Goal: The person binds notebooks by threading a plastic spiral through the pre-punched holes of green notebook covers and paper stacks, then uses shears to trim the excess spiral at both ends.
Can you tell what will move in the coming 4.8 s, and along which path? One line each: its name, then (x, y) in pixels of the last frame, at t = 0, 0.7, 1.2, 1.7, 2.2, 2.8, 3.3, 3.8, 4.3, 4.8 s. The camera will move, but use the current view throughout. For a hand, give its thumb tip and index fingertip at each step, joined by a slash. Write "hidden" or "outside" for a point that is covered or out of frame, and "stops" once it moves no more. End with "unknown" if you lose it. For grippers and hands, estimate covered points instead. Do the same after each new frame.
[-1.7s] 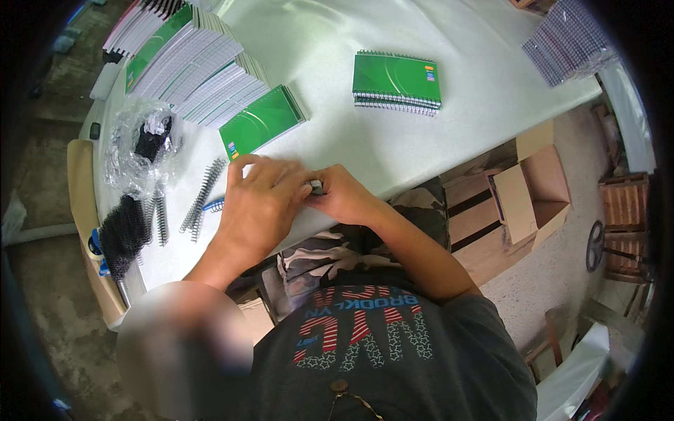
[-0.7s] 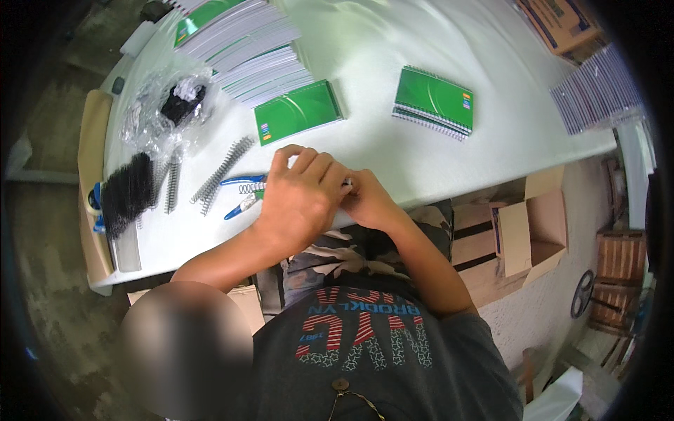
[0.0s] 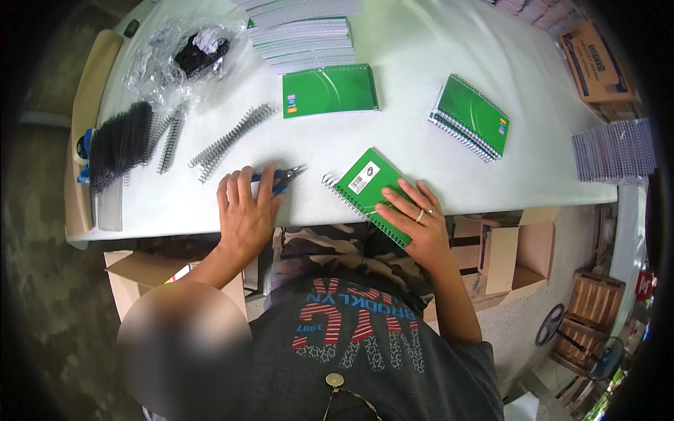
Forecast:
green notebook: (381, 196) hidden hidden hidden (382, 196) (383, 196) (436, 184) (476, 110) stops
green notebook: (327, 89) (327, 89) (327, 89) (327, 89) (327, 89) (327, 89) (327, 89) (327, 89) (327, 89) (360, 158)
blue-handled cutters: (274, 179) (315, 223) (315, 222) (309, 221) (283, 181) (358, 175) stops
small spiral offcut: hidden hidden (336, 161) (336, 161) (336, 161) (412, 115) hidden hidden hidden hidden
left hand: (276, 197)/(269, 162) (311, 195)/(343, 221) (313, 192)/(338, 223) (309, 195)/(334, 230) (279, 198)/(277, 168) (401, 126)/(408, 121) (310, 81)/(305, 41) (442, 95)/(434, 69) (448, 95)/(446, 71) (328, 173)/(355, 156)

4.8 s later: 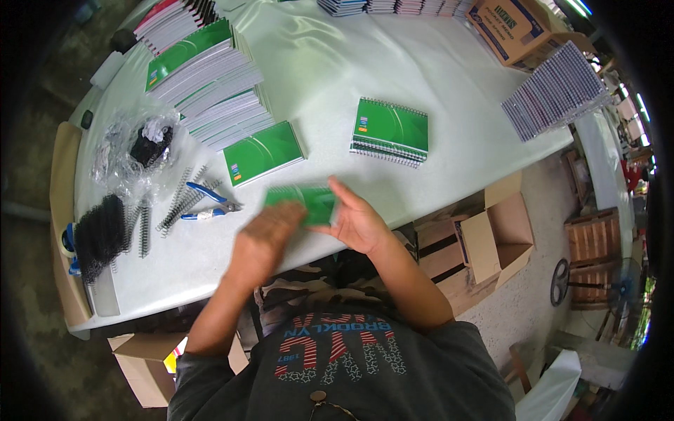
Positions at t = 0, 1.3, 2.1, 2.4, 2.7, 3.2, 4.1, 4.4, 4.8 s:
green notebook: (302, 205) (324, 192) (318, 190) (314, 193) (317, 189) (313, 190) (281, 221) (274, 225) (280, 225)
black spiral coil: hidden (182, 201) (239, 182) (235, 214) (263, 181) (252, 174) (263, 205) (256, 208) (248, 214)
left hand: (276, 227)/(293, 206) (188, 204)/(180, 204) (250, 170)/(250, 175) (256, 170)/(259, 179) (260, 181)/(259, 193) (262, 178)/(260, 168) (257, 216)/(262, 200) (248, 217)/(256, 204) (254, 219)/(251, 197)
right hand: (336, 186)/(323, 178) (334, 196)/(323, 180) (328, 195)/(319, 180) (326, 196)/(316, 181) (327, 194)/(318, 178) (322, 195)/(314, 178) (314, 238)/(301, 213) (303, 233)/(293, 213) (311, 234)/(295, 213)

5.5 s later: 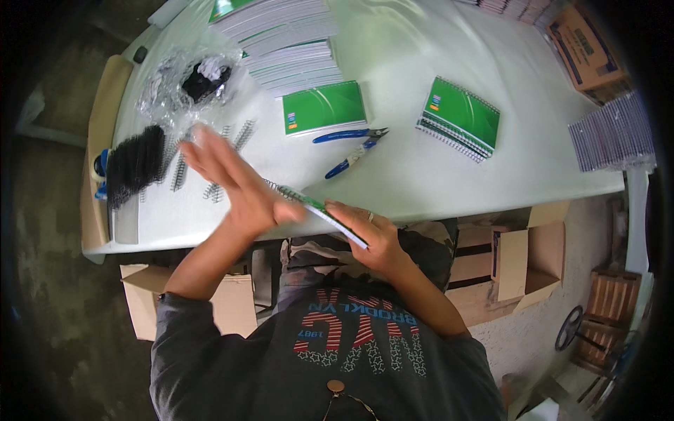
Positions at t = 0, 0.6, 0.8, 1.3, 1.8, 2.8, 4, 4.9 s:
green notebook: (332, 221) (333, 225) (338, 209) (337, 229) (313, 182) (388, 201) hidden (394, 211)
blue-handled cutters: (353, 145) (353, 145) (353, 145) (353, 145) (353, 145) (358, 136) (332, 221) (331, 226)
black spiral coil: (282, 191) (283, 195) (294, 177) (291, 173) (288, 168) (392, 177) hidden (378, 226)
left hand: (324, 239)/(258, 165) (334, 260)/(293, 192) (339, 269)/(318, 206) (361, 241)/(335, 206) (349, 211)/(353, 181) (352, 154)/(343, 124) (327, 206)/(360, 222) (327, 200)/(355, 230)
right hand: (348, 227)/(333, 204) (343, 226)/(333, 206) (346, 220)/(337, 194) (329, 226)/(322, 198) (329, 197)/(339, 165) (402, 191)/(397, 172) unknown

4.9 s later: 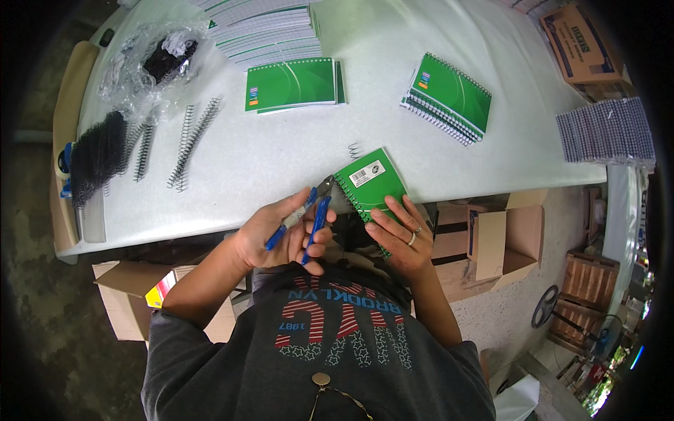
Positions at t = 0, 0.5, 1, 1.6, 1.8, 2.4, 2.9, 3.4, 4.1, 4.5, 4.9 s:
green notebook: (378, 196) (420, 187) (484, 132) (451, 97) (438, 91) (448, 93) stops
green notebook: (291, 84) (291, 84) (291, 84) (291, 84) (291, 84) (291, 84) (291, 84) (346, 152) (351, 150) stops
blue-handled cutters: (309, 214) (282, 130) (266, 130) stops
black spiral coil: (359, 212) (422, 186) (489, 97) (437, 112) (423, 106) (432, 108) (442, 109) stops
black spiral coil: hidden hidden hidden hidden hidden hidden hidden hidden (203, 122) (207, 103) (287, 125)
left hand: (303, 184)/(334, 217) (295, 161)/(296, 119) (471, 140)/(463, 111) (439, 137)/(435, 120) (382, 148)/(383, 126) (317, 56)/(312, 25) (423, 107)/(413, 70) (333, 182)/(354, 158) (201, 126)/(190, 125) (220, 104)/(213, 96) (286, 131)/(282, 143)
right hand: (377, 233)/(370, 227) (418, 213)/(422, 202) (517, 123)/(537, 109) (491, 115)/(494, 108) (495, 119)/(492, 113) (468, 115)/(500, 108) (477, 116)/(499, 115) (391, 149)/(368, 135) (363, 156)/(354, 135) stops

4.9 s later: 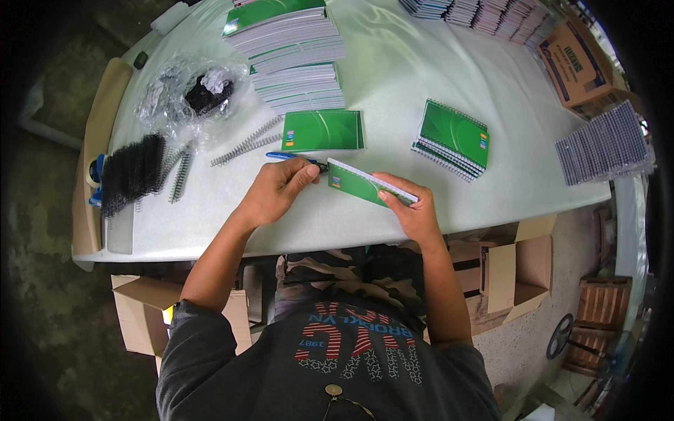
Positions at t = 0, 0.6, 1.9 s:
green notebook: (370, 184) (373, 191) (345, 246)
black spiral coil: (316, 165) (310, 163) (283, 206)
left hand: (316, 170)/(310, 181) (320, 175)/(321, 165) (326, 305)/(323, 242)
right hand: (381, 194)/(375, 175) (378, 198)/(373, 179) (342, 239)/(335, 217)

